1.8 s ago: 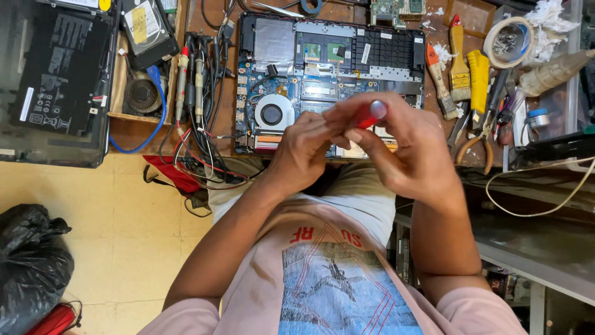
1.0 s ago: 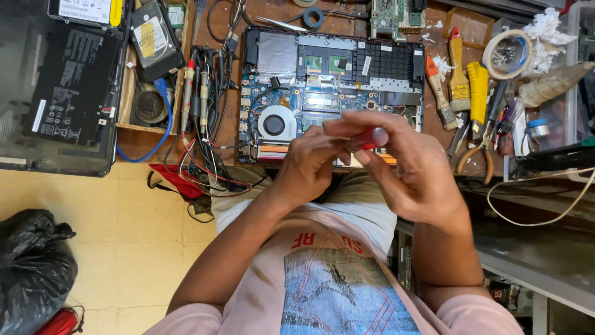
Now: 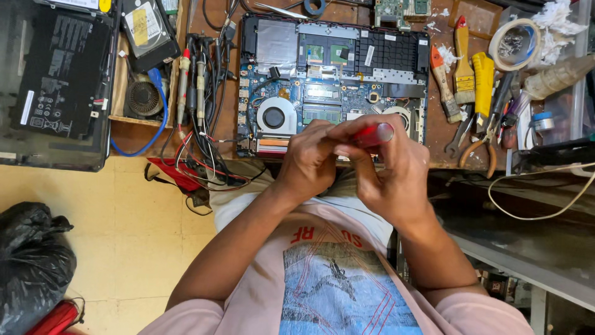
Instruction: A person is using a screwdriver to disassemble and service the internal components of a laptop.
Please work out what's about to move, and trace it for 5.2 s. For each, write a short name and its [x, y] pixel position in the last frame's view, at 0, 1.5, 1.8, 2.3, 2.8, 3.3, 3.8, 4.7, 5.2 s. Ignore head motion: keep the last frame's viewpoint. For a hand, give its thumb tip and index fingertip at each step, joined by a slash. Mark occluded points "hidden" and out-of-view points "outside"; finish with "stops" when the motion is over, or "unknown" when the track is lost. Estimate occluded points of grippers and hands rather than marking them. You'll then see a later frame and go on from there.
red-handled screwdriver: [364, 139] [310, 48] [262, 55] [230, 57] [228, 59] [231, 76] [228, 75] [261, 58] [324, 34]
left hand: [340, 140]/[352, 142] [221, 128]/[190, 101] [239, 142]/[194, 119] [231, 136]/[217, 112] [244, 136]/[247, 137] [248, 135]/[254, 137] [248, 131]/[251, 128] [247, 123]/[253, 110] [285, 103]/[284, 92]
right hand: [344, 140]/[346, 131] [313, 101]/[315, 103] [278, 109]/[283, 99] [268, 89]/[262, 87] [268, 83]/[262, 85] [265, 96]/[267, 90] [256, 95]/[265, 91] [289, 87]/[294, 82] [339, 74]/[341, 75]

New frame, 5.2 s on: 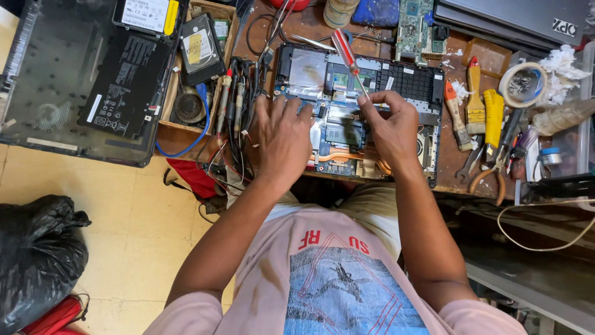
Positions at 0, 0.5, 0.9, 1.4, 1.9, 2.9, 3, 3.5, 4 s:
red-handled screwdriver: [351, 65] [340, 78] [316, 79] [333, 72] [381, 76] [416, 82] [416, 83] [412, 83] [334, 70]
left hand: [312, 121]/[312, 112] [321, 112]/[317, 114] [314, 109]/[311, 111] [319, 108]/[316, 111] [319, 108]/[316, 111] [320, 108]/[313, 113] [319, 110]/[314, 115] [314, 115]/[316, 116] [312, 116]/[315, 114]
right hand: [363, 100]/[364, 101] [350, 111]/[352, 112] [322, 116]/[334, 114] [344, 111]/[345, 111] [387, 113]/[386, 114] [412, 119]/[412, 122] [412, 118]/[413, 122] [412, 118]/[412, 121] [326, 114]/[344, 107]

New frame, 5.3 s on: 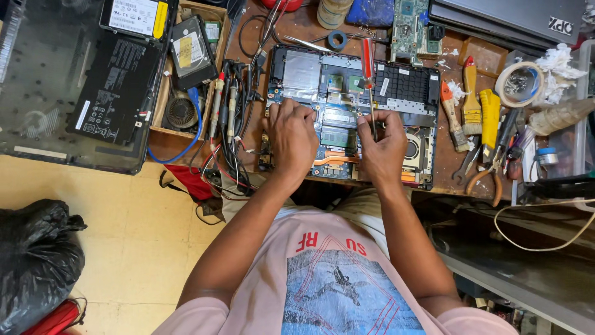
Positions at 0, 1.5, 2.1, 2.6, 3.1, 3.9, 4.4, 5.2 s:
red-handled screwdriver: [368, 79] [360, 83] [357, 83] [360, 82] [358, 83] [324, 77] [284, 93] [278, 90]
left hand: [309, 116]/[313, 117] [309, 120]/[316, 119] [315, 114]/[315, 117] [315, 116]/[315, 114] [332, 131]/[319, 118] [253, 161]/[245, 149] [267, 146]/[251, 132] [270, 141]/[264, 132]
right hand: [362, 120]/[367, 122] [357, 119]/[362, 122] [356, 119]/[361, 123] [360, 119]/[363, 122] [358, 122]/[362, 122] [329, 115]/[333, 118] [295, 132]/[305, 128] [285, 134]/[298, 133]

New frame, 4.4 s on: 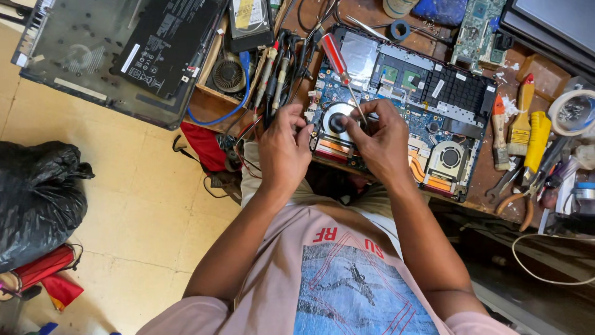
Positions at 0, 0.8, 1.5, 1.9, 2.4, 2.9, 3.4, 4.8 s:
red-handled screwdriver: [343, 75] [338, 71] [315, 84] [317, 81] [326, 74] [325, 75] [321, 75] [296, 79]
left hand: [312, 127]/[300, 110] [316, 123]/[312, 112] [315, 123]/[316, 107] [323, 117]/[319, 101] [317, 104]/[321, 86] [318, 112]/[325, 103] [317, 107]/[325, 104] [319, 107]/[321, 107]
right hand: [346, 118]/[356, 116] [334, 118]/[348, 119] [336, 113]/[331, 102] [333, 113]/[330, 101] [340, 111]/[336, 100] [339, 108]/[335, 99] [338, 108]/[334, 98] [333, 99]/[340, 101]

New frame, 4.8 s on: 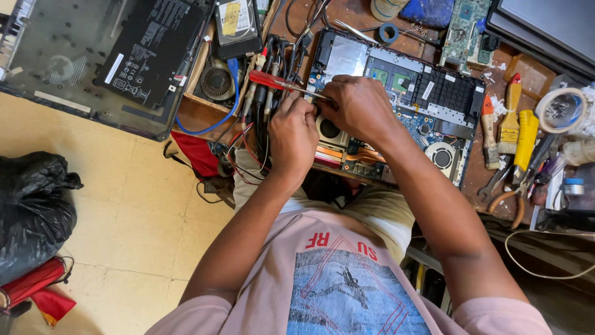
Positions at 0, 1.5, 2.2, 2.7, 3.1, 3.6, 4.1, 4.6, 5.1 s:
red-handled screwdriver: [286, 86] [356, 63] [394, 85] [428, 98] [415, 87] [335, 28] [310, 45] stops
left hand: [310, 113]/[312, 113] [304, 147]/[313, 126] [346, 142]/[320, 112] [360, 137]/[336, 105] [344, 117]/[335, 94] [311, 79]/[314, 65] [308, 79]/[315, 67] [307, 81]/[316, 74] [309, 82]/[317, 75]
right hand: [324, 105]/[331, 107] [358, 101]/[357, 116] [391, 123]/[388, 133] [416, 136]/[410, 145] [409, 126]/[405, 136] [338, 67]/[338, 65] [323, 83]/[323, 76] stops

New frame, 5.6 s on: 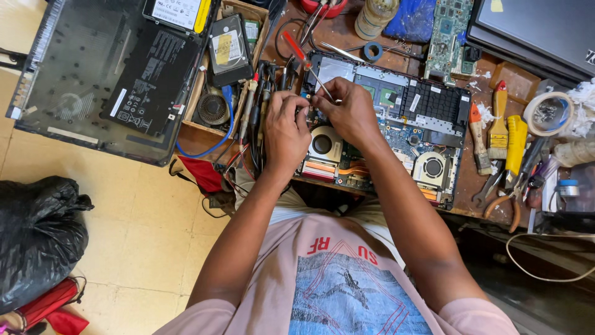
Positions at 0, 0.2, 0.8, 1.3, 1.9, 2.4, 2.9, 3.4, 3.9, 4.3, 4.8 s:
red-handled screwdriver: [306, 62] [308, 64] [307, 71] [311, 67] [305, 73] [303, 79] [300, 80] [295, 83] [308, 78] [386, 82] [549, 116]
left hand: [302, 110]/[305, 107] [301, 110]/[307, 109] [302, 109]/[309, 108] [302, 110]/[310, 109] [302, 108]/[309, 106] [303, 108]/[309, 107] [303, 109]/[308, 108] [302, 111]/[309, 111] [299, 112]/[310, 100] [316, 129]/[317, 109] [332, 122]/[321, 101]
right hand: [314, 100]/[315, 96] [319, 104]/[320, 99] [320, 108]/[321, 103] [322, 105]/[320, 100] [320, 107]/[318, 102] [323, 108]/[320, 104] [319, 111]/[316, 106] [318, 111]/[316, 105] [327, 109]/[324, 105] [387, 120]/[384, 116] [532, 153]/[507, 143]

